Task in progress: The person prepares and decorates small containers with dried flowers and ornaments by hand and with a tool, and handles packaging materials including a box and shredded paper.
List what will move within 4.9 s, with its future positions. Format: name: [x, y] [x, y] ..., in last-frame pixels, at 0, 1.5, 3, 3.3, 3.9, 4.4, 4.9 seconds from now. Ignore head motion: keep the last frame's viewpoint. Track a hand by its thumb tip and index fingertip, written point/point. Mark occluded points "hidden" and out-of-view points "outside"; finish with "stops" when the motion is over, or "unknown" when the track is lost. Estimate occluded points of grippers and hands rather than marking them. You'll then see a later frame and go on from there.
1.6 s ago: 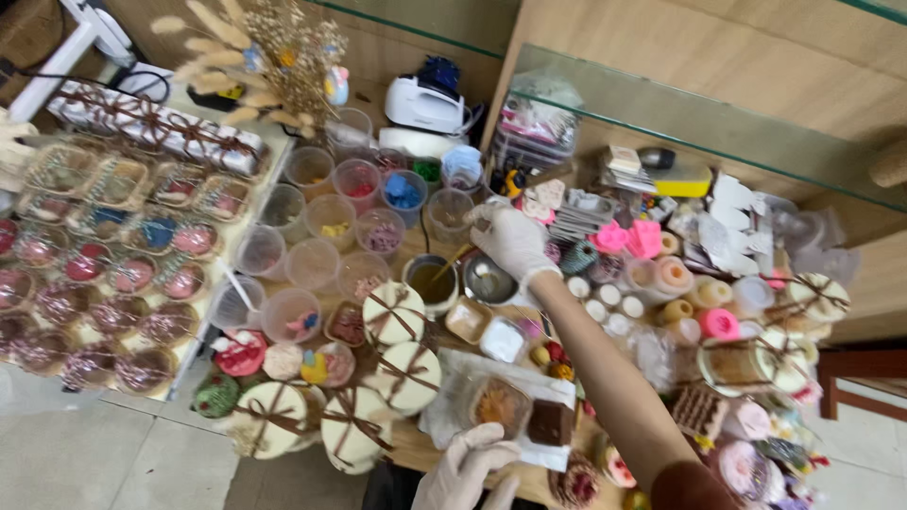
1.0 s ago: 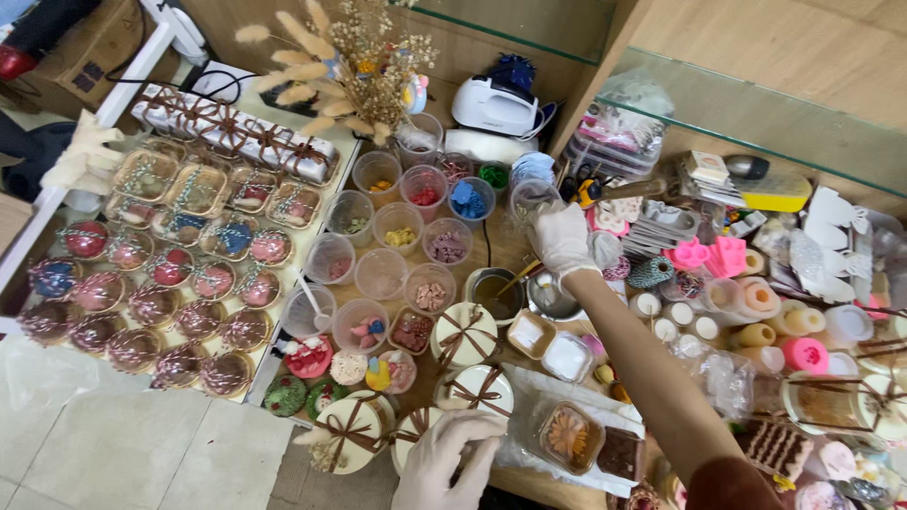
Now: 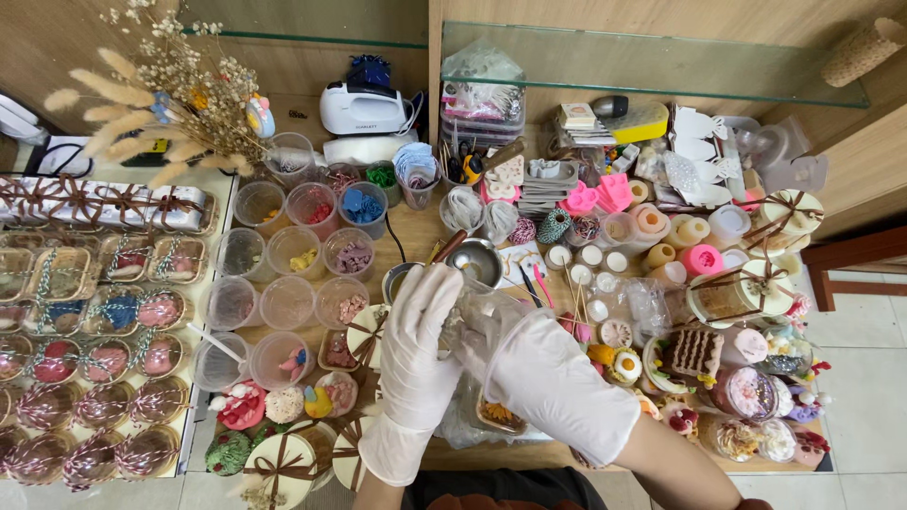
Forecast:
clear plastic cup of dried flowers: [465, 323] [480, 330] [473, 469] [552, 491] [541, 476] [542, 493] [539, 440]
small sprig of dried white flowers: hidden [560, 353] [563, 386] [539, 380] [500, 402] [523, 402] [579, 346]
left hand: [459, 343]/[450, 277] [485, 347]/[441, 292] [506, 489]/[472, 398] outside/[544, 441] outside/[530, 432] outside/[468, 412] [596, 497]/[553, 383]
right hand: [477, 365]/[469, 336] [530, 328]/[540, 327] [584, 394]/[590, 393] [564, 379]/[565, 373] [517, 402]/[519, 400] [536, 394]/[536, 388] [590, 344]/[582, 342]

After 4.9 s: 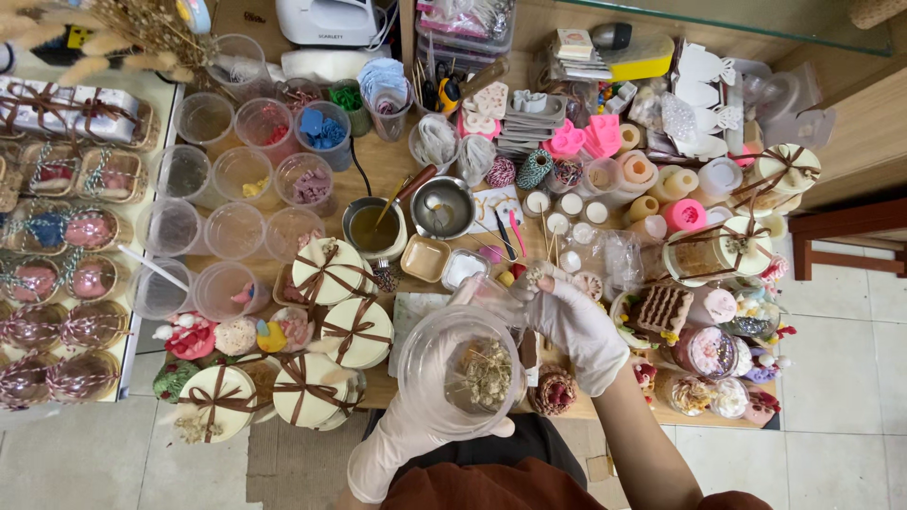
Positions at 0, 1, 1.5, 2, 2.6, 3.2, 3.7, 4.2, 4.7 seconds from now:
clear plastic cup of dried flowers: [462, 371] [362, 415] [372, 425] [379, 431] [387, 437] [457, 381] [465, 363] [461, 354] [469, 346]
small sprig of dried white flowers: [529, 283] [489, 304] [473, 329] [458, 341] hidden hidden hidden hidden hidden
left hand: [514, 427]/[486, 316] [345, 386]/[364, 343] [371, 414]/[379, 360] [366, 410]/[382, 369] [373, 420]/[391, 379] [461, 404]/[429, 334] [453, 391]/[426, 325] [465, 382]/[432, 319] [463, 380]/[420, 319]
right hand: [539, 281]/[533, 279] [497, 314]/[487, 301] [487, 342]/[481, 325] [462, 351]/[459, 337] [459, 364]/[449, 332] [475, 395]/[458, 367] [493, 365]/[496, 341] [484, 355]/[508, 349] [492, 353]/[511, 341]

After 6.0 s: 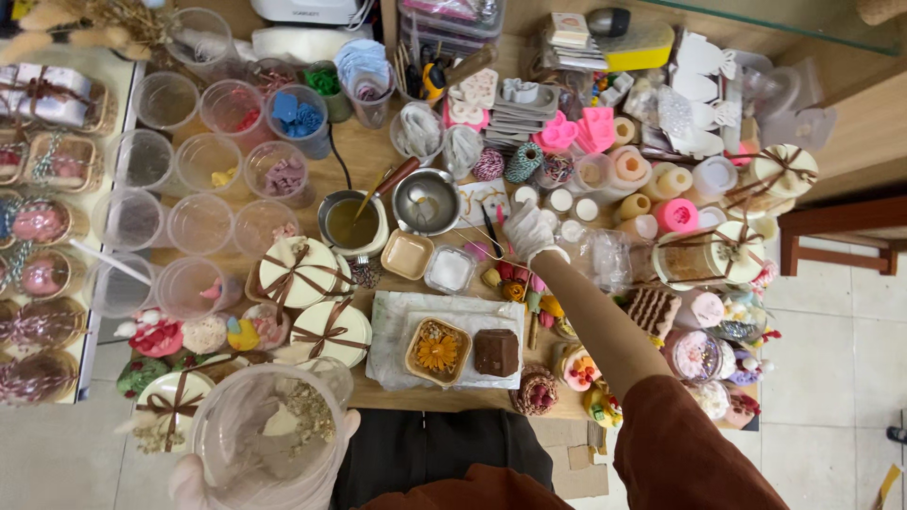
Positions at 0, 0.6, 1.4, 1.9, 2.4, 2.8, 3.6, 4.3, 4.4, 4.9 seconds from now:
clear plastic cup of dried flowers: [269, 433] [279, 395] [310, 395] [366, 341] [332, 97] [349, 122] [354, 138] stops
clear square plastic lid: [449, 269] [449, 269] [449, 269] [449, 269] [449, 269] [449, 269] [449, 269] [437, 269] [438, 266] [447, 334]
left hand: [229, 438]/[256, 359] [191, 424]/[267, 348] [345, 412]/[261, 357] [378, 376]/[299, 323] [295, 391]/[191, 363] [292, 391]/[197, 354] [408, 419]/[390, 374] [464, 449]/[451, 409] [462, 462]/[450, 420] [390, 423]/[381, 386]
right hand: [522, 213]/[523, 205] [462, 317]/[460, 301] [449, 322]/[433, 296] [386, 408]/[333, 283] [334, 135]/[329, 55] [345, 147]/[364, 91] [451, 247]/[428, 239] [464, 289]/[462, 280] [457, 287]/[465, 274] [492, 363]/[485, 347]

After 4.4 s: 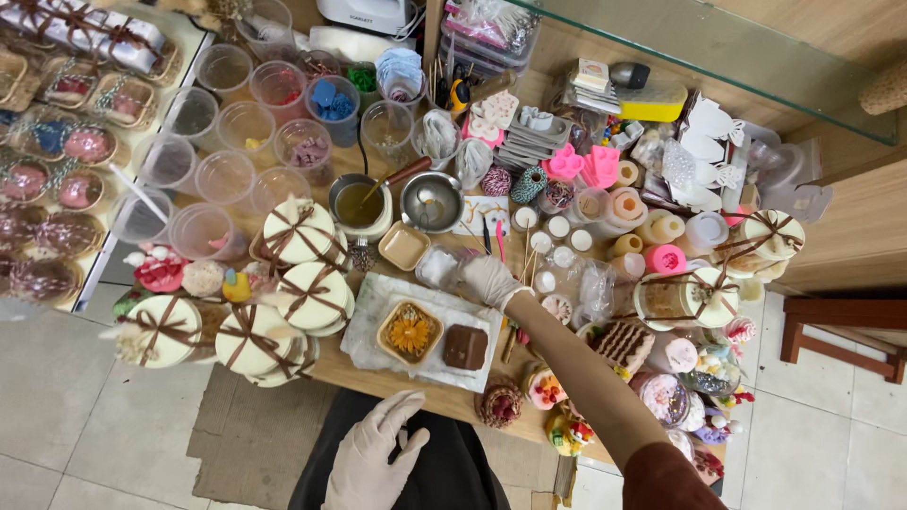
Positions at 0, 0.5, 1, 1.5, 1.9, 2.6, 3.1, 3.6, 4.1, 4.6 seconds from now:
clear square plastic lid: [441, 268] [429, 314] [401, 460] [407, 358] [416, 339] stops
left hand: [424, 440]/[421, 398] [364, 384]/[363, 352] [379, 437]/[391, 411] [386, 354]/[393, 336] [382, 349]/[392, 341] [391, 365]/[393, 359] [422, 373]/[426, 367] [422, 366]/[418, 359] [434, 373]/[377, 335] [428, 389]/[368, 351]
right hand: [455, 289]/[464, 279] [467, 339]/[463, 325] outside/[444, 459] [413, 386]/[415, 334] [406, 374]/[405, 340] [409, 372]/[402, 336] [424, 363]/[404, 333] [427, 363]/[409, 332] [446, 339]/[444, 334] [480, 372]/[477, 355]

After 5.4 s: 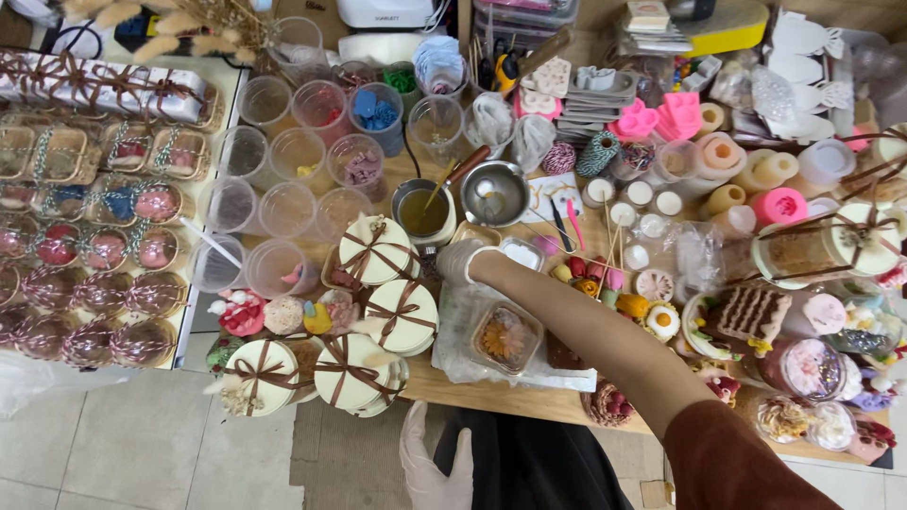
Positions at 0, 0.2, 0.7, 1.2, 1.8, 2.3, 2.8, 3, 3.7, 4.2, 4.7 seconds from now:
length of green and white twine: hidden [444, 268] [470, 276] [573, 306] [755, 323] [617, 340] [565, 473] [548, 437] [561, 404] [585, 399] [529, 419]
left hand: [464, 435]/[418, 405] [462, 434]/[418, 404] [476, 443]/[440, 407] [536, 368]/[470, 277] [610, 303]/[635, 333] [550, 261]/[592, 295] [589, 418]/[624, 439] [535, 398]/[561, 420] [418, 415]/[419, 440] [435, 426]/[431, 451] [400, 447]/[394, 462]
right hand: [453, 278]/[459, 274] [454, 272]/[457, 268] [508, 216]/[491, 208] [599, 308]/[596, 308] outside [651, 448]/[652, 395] [630, 453]/[605, 362] [630, 419]/[603, 371] [758, 316]/[753, 315] [783, 306]/[775, 309] [686, 392]/[686, 397]

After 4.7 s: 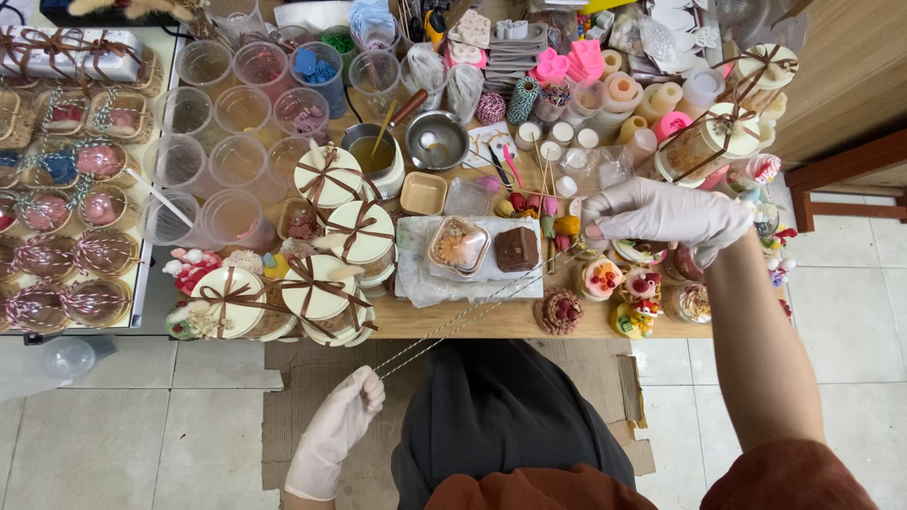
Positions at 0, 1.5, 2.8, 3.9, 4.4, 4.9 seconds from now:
kraft box with orange flower candle: [458, 246] [461, 248] [453, 266] [447, 347] [359, 309] [364, 288]
clear square plastic lid: [458, 244] [461, 245] [454, 261] [448, 345] [359, 307] [364, 286]
length of green and white twine: [479, 309] [462, 245] [456, 267] [446, 340] [412, 347] [420, 335]
left hand: [365, 375]/[361, 388] [434, 235]/[423, 233] [456, 263]/[467, 240] [442, 346]/[441, 315] [350, 309]/[343, 294] [359, 290]/[350, 270]
right hand: [595, 235]/[597, 245] [480, 256]/[484, 235] [467, 299]/[481, 212] [463, 315]/[448, 310] [441, 380]/[448, 365] [467, 374]/[457, 351]

